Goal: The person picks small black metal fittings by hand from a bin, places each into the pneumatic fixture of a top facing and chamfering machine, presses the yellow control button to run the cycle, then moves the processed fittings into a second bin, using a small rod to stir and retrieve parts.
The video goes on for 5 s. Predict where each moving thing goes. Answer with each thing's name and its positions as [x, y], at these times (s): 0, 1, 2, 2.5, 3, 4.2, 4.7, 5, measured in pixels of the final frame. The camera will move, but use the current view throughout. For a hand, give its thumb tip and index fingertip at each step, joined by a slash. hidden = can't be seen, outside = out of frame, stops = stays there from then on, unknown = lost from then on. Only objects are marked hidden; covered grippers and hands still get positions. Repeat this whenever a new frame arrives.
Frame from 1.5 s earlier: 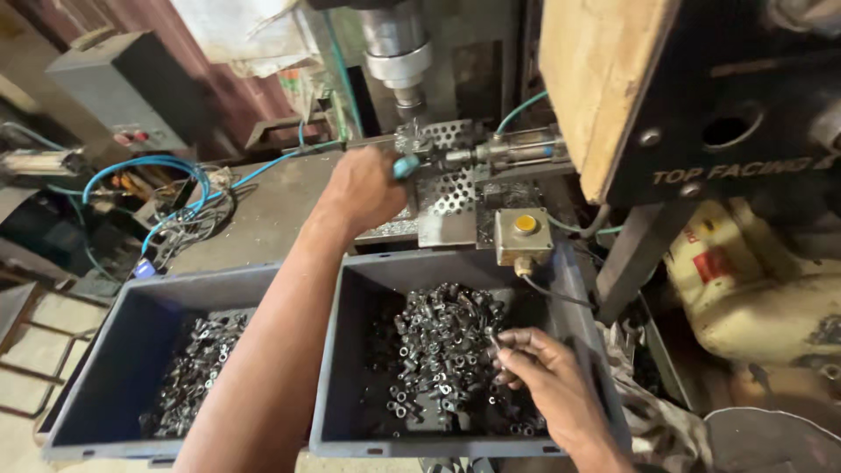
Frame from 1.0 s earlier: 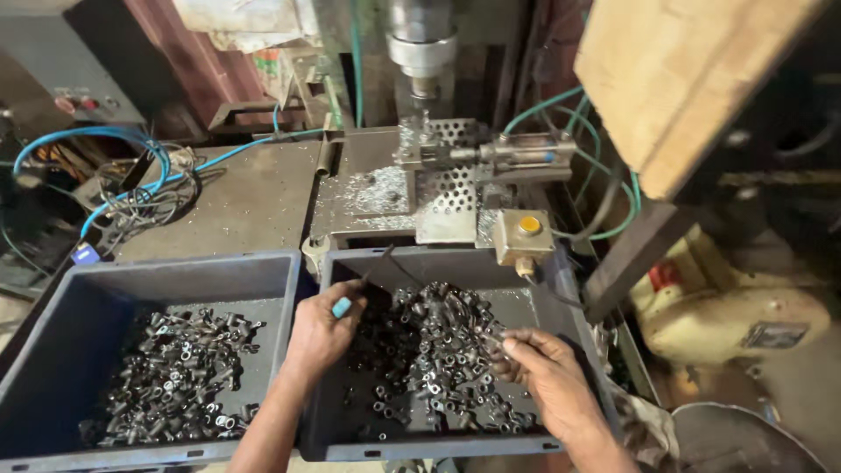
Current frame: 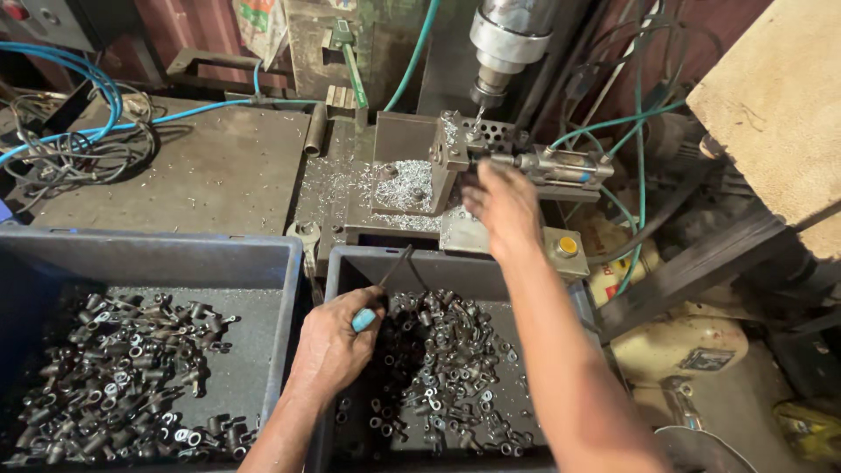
thin metal rod tool with blue handle: [381, 288] [379, 289] [159, 366] [205, 342] [357, 355] [412, 336] [410, 350] [413, 222]
small black metal fitting: hidden hidden hidden hidden hidden [526, 343] [588, 332] [573, 333]
left hand: [378, 311]/[377, 292] [376, 313]/[376, 293] [181, 368]/[176, 373] [202, 357]/[191, 354] [376, 368]/[361, 341] [427, 364]/[411, 333] [424, 357]/[424, 336] [417, 233]/[410, 218]
right hand: [482, 170]/[483, 165] [545, 321]/[547, 311] [489, 372]/[491, 346] [535, 360]/[537, 347] [470, 388]/[472, 340] [513, 352]/[509, 334] [576, 342]/[575, 328] [569, 340]/[567, 331]

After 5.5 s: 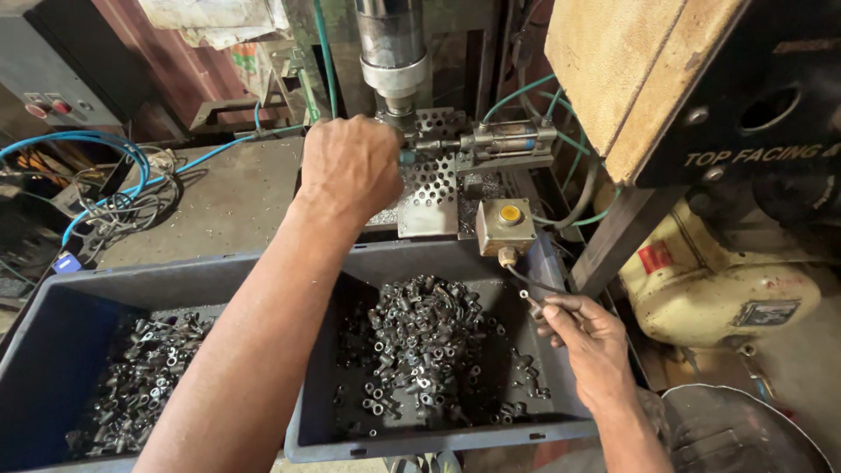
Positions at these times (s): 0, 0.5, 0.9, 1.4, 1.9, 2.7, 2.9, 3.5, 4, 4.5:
thin metal rod tool with blue handle: [406, 154] [408, 156] [408, 154] [352, 277] [358, 277] [356, 277] [360, 274] [246, 296] hidden hidden
small black metal fitting: [531, 302] [530, 301] [527, 302] [506, 285] [435, 158] [429, 145] stops
left hand: [375, 156]/[372, 163] [379, 162]/[384, 159] [381, 168]/[385, 161] [350, 289]/[345, 276] [355, 291]/[352, 278] [356, 291]/[352, 275] [358, 287]/[352, 270] [258, 298]/[250, 279] [213, 378]/[210, 385] [218, 374]/[216, 380]
right hand: [550, 313]/[546, 302] [548, 311]/[543, 302] [544, 312]/[541, 303] [526, 298]/[521, 284] [450, 158]/[452, 159] [504, 202]/[512, 190] [502, 220]/[517, 206] [478, 330]/[486, 305] [471, 339]/[478, 314] [467, 341]/[472, 319]

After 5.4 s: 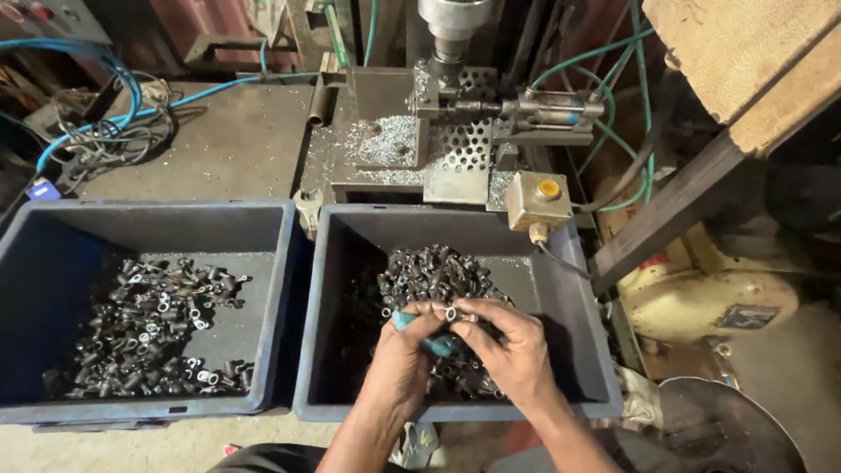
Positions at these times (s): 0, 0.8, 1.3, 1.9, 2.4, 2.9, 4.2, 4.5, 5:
thin metal rod tool with blue handle: [428, 339] [429, 299] [450, 312] [446, 304] [422, 118] [448, 115] [373, 241] stops
small black metal fitting: [456, 315] [591, 265] [581, 262] [595, 303] [561, 293] [554, 296] [464, 120] [465, 109] [460, 104]
left hand: [436, 314]/[437, 308] [449, 329]/[446, 296] [451, 328]/[452, 315] [445, 322]/[446, 309] [406, 131]/[410, 112] [421, 117]/[417, 121] [368, 256]/[367, 242] stops
right hand: [459, 326]/[461, 301] [583, 272]/[584, 255] [583, 277]/[586, 266] [592, 314]/[597, 302] [559, 305]/[556, 296] [551, 310]/[547, 298] [483, 120]/[487, 123] [483, 109]/[487, 116] [465, 119]/[466, 111]

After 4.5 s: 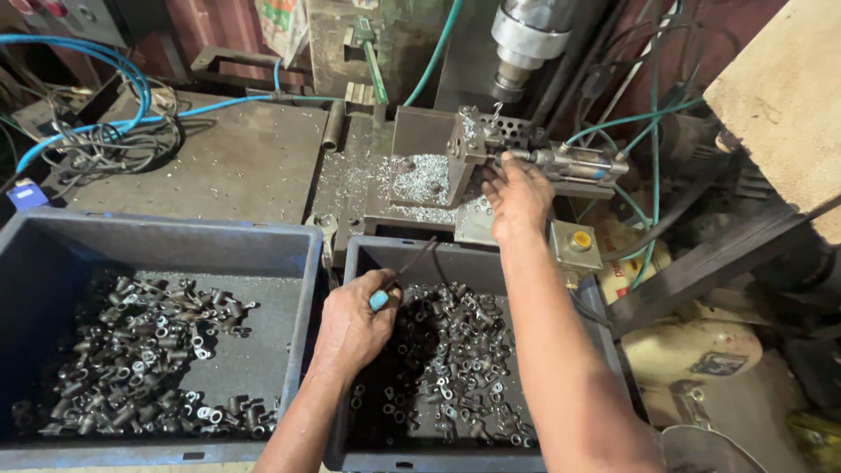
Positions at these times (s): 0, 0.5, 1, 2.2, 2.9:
thin metal rod tool with blue handle: [398, 276] [401, 276] [397, 272] [218, 278] [216, 282]
left hand: [395, 291]/[391, 274] [398, 291]/[392, 273] [392, 291]/[387, 273] [230, 309]/[231, 305] [231, 308]/[226, 319]
right hand: [506, 156]/[508, 162] [494, 164]/[493, 156] [566, 248]/[576, 228] [485, 398]/[489, 353] [489, 393]/[494, 359]

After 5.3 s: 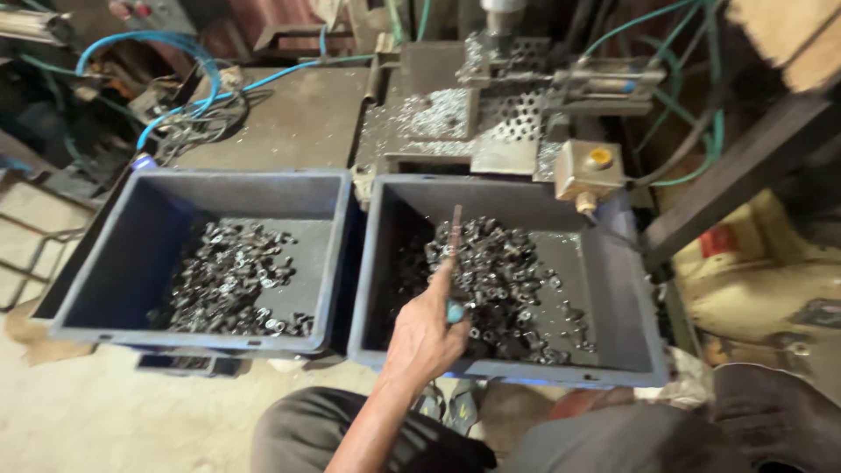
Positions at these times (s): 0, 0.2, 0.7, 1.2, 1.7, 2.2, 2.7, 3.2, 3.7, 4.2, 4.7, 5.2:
thin metal rod tool with blue handle: [453, 263] [459, 298] [472, 294] [458, 151] [492, 75] [411, 212] [422, 212] [421, 208] [423, 208] [347, 203] [279, 230] [270, 232]
small black metal fitting: hidden hidden [601, 260] [610, 249] [603, 251] [608, 247] [512, 107] [519, 76] stops
left hand: [458, 318]/[448, 255] [464, 318]/[465, 278] [463, 310]/[463, 292] [457, 160]/[459, 142] [469, 94]/[469, 83] [409, 225]/[406, 213] [417, 226]/[416, 212] [417, 223]/[416, 209] [417, 226]/[418, 212] [361, 207]/[353, 193] [286, 266]/[287, 264] [286, 267]/[282, 266]
right hand: outside outside [612, 276]/[614, 263] [611, 267]/[614, 259] [607, 267]/[608, 259] [617, 264]/[615, 252] [528, 110]/[530, 109] [527, 78]/[530, 83] [597, 171]/[619, 150] [517, 313]/[528, 284] [514, 317]/[523, 289] [513, 317]/[521, 292]

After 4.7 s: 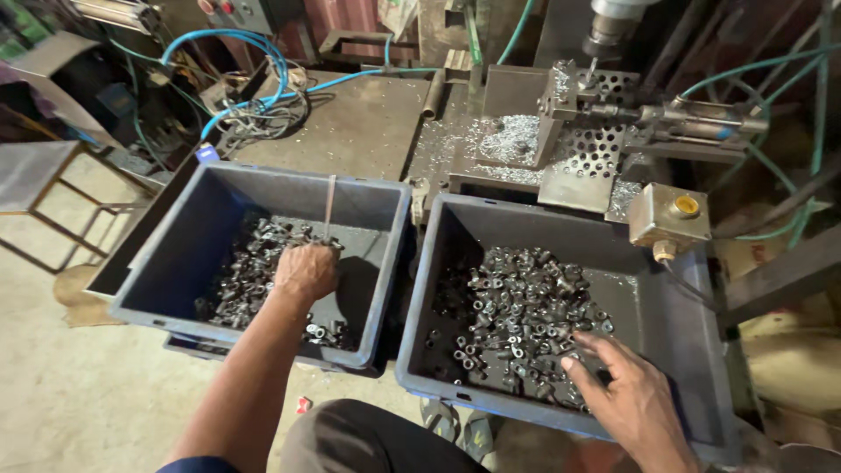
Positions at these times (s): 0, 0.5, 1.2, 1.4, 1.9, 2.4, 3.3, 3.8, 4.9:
thin metal rod tool with blue handle: [327, 234] [319, 235] [546, 303] [535, 303] [529, 299] [484, 289] [483, 318] [552, 135] [476, 223]
small black metal fitting: [602, 112] [602, 112] [602, 112] [602, 112] [602, 112] [602, 112] [602, 112] [602, 112] [556, 244]
small black metal fitting: hidden hidden [590, 343] [582, 343] [584, 338] [611, 336] [697, 323] [673, 320] [675, 323]
left hand: [329, 271]/[330, 268] [329, 271]/[325, 271] [585, 350]/[584, 333] [577, 350]/[574, 335] [571, 349]/[570, 324] [479, 344]/[478, 275] [485, 324]/[483, 305] [530, 150]/[542, 129] [472, 239]/[469, 224]
right hand: [567, 362]/[579, 333] [567, 362]/[577, 336] [583, 365]/[581, 323] [573, 368]/[568, 326] [577, 360]/[578, 323] [611, 356]/[616, 328] [707, 349]/[714, 336] [685, 344]/[688, 331] [690, 346]/[692, 333]

